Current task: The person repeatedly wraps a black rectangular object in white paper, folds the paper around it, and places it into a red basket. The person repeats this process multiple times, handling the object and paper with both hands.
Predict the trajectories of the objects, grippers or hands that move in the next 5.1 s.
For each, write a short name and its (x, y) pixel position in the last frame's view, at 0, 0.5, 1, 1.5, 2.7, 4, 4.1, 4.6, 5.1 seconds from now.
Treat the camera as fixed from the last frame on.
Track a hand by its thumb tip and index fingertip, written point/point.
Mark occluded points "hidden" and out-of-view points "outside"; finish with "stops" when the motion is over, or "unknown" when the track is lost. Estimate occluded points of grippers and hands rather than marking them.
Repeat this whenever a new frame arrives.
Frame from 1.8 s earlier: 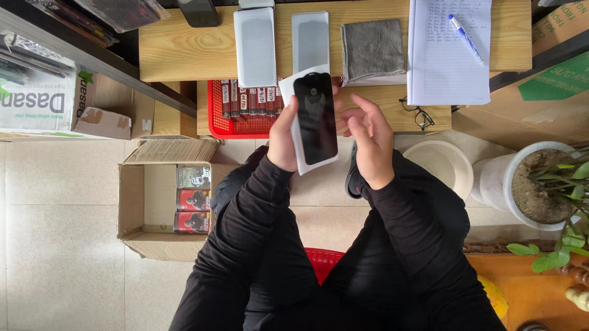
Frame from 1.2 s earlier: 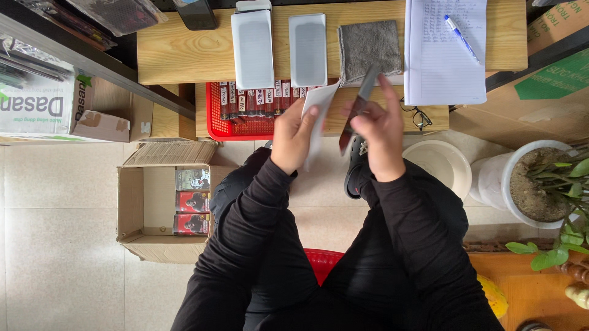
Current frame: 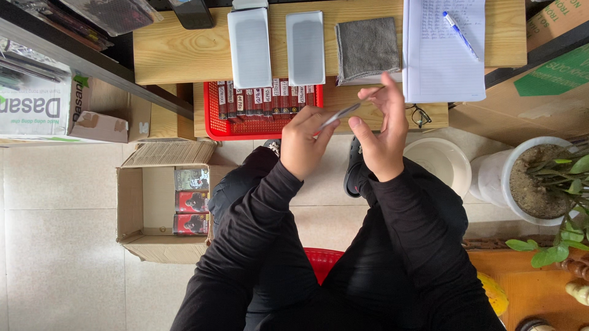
white paper sleeve: (331, 120) (327, 137) (324, 140) (299, 138) (351, 127) (312, 143) (305, 150) (284, 109) (259, 60)
left hand: (337, 123)/(340, 117) (333, 124)/(328, 119) (334, 123)/(327, 121) (260, 77)/(274, 90) (329, 124)/(317, 133) (281, 95)/(295, 111) (257, 84)/(274, 102) (278, 80)/(287, 92) (260, 76)/(256, 73)
right hand: (352, 120)/(386, 79) (344, 128)/(347, 107) (339, 131)/(342, 120) (299, 167)/(298, 168) (402, 87)/(387, 97) (320, 151)/(332, 175) (317, 159)/(331, 178) (308, 147)/(306, 170) (327, 124)/(324, 142)

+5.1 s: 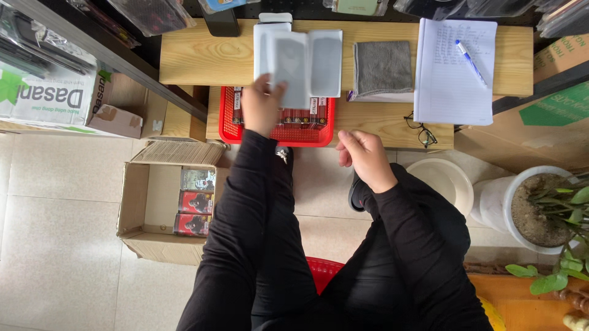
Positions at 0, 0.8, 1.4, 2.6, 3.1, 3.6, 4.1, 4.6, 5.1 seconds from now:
white paper sleeve: (291, 70) (275, 59) stops
black glass screen protector: hidden hidden hidden hidden (342, 95) (321, 81) (316, 75) (394, 134) (393, 133)
white paper sleeve: (325, 63) (325, 63) (324, 64) (324, 125) (333, 136) (319, 134) (316, 134) (368, 184) (362, 191)
left hand: (282, 86)/(279, 82) (266, 78)/(255, 71) (328, 91)/(326, 110) (317, 108)/(342, 99) (325, 121)/(358, 124) (302, 114)/(348, 125) (296, 108)/(345, 118) (364, 161)/(389, 179) (354, 147)/(403, 169)
right hand: (342, 136)/(337, 152) (334, 143)/(333, 155) (351, 130)/(346, 141) (326, 165)/(325, 174) (324, 166)/(327, 165) (320, 170)/(321, 180) (334, 170)/(332, 174) (436, 135)/(396, 98) (441, 111)/(419, 85)

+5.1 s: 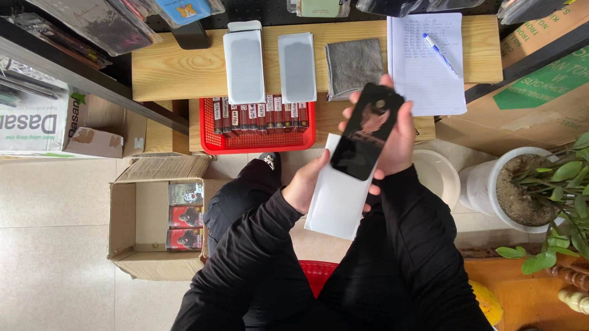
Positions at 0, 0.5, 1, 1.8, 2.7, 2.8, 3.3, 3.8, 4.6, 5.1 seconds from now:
black glass screen protector: (366, 131) (329, 164) (317, 157) (280, 132) (312, 158) (310, 156) (295, 144) (319, 165) (312, 158) (309, 148)
white paper sleeve: (337, 193) (322, 178) (312, 163) (272, 138) (307, 162) (305, 158) (292, 150) (310, 132) (300, 127) (305, 157)
left hand: (327, 149)/(378, 166) (314, 148)/(338, 148) (303, 132)/(332, 134) (249, 118)/(295, 110) (301, 136)/(322, 136) (298, 132)/(321, 133) (270, 110)/(311, 112) (313, 140)/(331, 136) (306, 138)/(328, 142) (290, 128)/(324, 128)
right hand: (410, 105)/(386, 82) (354, 132)/(331, 114) (343, 153)/(334, 110) (284, 211)/(267, 179) (332, 157)/(325, 115) (328, 170)/(320, 124) (293, 205)/(275, 174) (334, 164)/(321, 121) (325, 155)/(323, 114) (325, 152)/(331, 106)

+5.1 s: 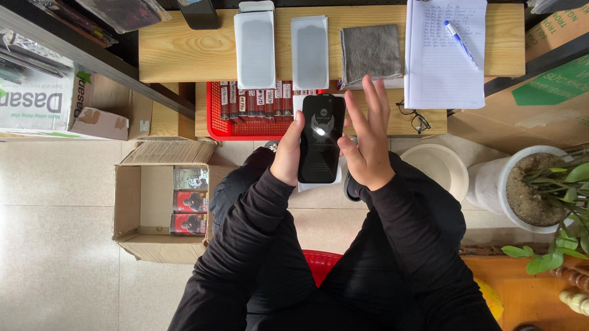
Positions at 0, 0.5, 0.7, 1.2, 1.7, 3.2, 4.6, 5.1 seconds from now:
black glass screen protector: (321, 138) (299, 123) (283, 115) (280, 108) (280, 110) (326, 154) (369, 140) (364, 145)
white paper sleeve: (317, 147) (299, 127) (286, 120) (280, 114) (281, 116) (309, 144) (310, 131) (315, 135)
left hand: (303, 116)/(338, 117) (270, 100)/(316, 94) (252, 97)/(304, 89) (246, 95)/(264, 73) (242, 93)/(259, 70) (314, 123)/(326, 94) (315, 129)/(310, 89) (312, 123)/(328, 95)
right hand: (338, 143)/(347, 94) (327, 156)/(319, 118) (321, 170)/(307, 135) (309, 194)/(296, 157) (319, 179)/(306, 149) (335, 176)/(319, 143) (405, 109)/(374, 87) (398, 117)/(363, 96)

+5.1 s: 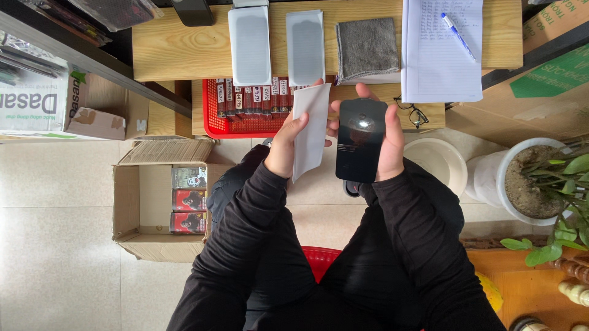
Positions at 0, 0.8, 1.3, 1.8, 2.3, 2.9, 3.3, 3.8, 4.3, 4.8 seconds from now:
black glass screen protector: (360, 140) (354, 139) (354, 139) (361, 135) (363, 135) (397, 99) (376, 104) (366, 109) (325, 105) hidden
white paper sleeve: (310, 131) (315, 134) (316, 135) (310, 113) (319, 129) (327, 112) (332, 119) (332, 128) (321, 140) (322, 145)
left hand: (306, 118)/(323, 90) (315, 117)/(322, 102) (317, 115)/(321, 101) (318, 113)/(316, 97) (313, 110)/(322, 123) (323, 124)/(325, 109) (332, 129)/(334, 118) (334, 131)/(335, 128) (329, 122)/(317, 120) (335, 128)/(324, 126)
right hand: (394, 111)/(358, 90) (386, 110)/(354, 94) (384, 110)/(354, 94) (396, 105)/(364, 89) (398, 104)/(366, 87) (456, 89)/(442, 63) (422, 97)/(420, 75) (384, 101)/(403, 83) (333, 129)/(341, 107) (330, 139)/(336, 126)

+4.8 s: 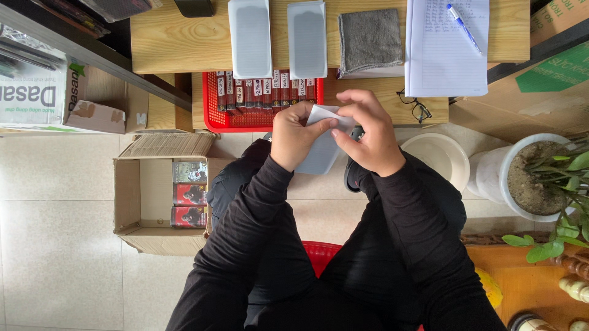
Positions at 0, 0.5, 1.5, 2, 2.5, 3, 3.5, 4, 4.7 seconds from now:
white paper sleeve: (323, 140) (305, 127) (353, 119) (353, 127) (324, 143) (319, 152) (289, 122) (317, 70) (247, 38)
left hand: (336, 123)/(326, 120) (295, 92)/(290, 102) (339, 126)/(331, 130) (340, 129)/(332, 136) (308, 100)/(311, 124) (325, 110)/(319, 116) (258, 72)/(260, 89) (261, 75)/(275, 90) (241, 60)/(246, 64)
right hand: (332, 133)/(338, 120) (302, 161)/(302, 165) (385, 96)/(368, 116) (406, 86)/(388, 96) (318, 131)/(320, 141) (315, 148)/(320, 158) (321, 138)/(324, 160) (353, 101)/(344, 121) (332, 116)/(324, 127)

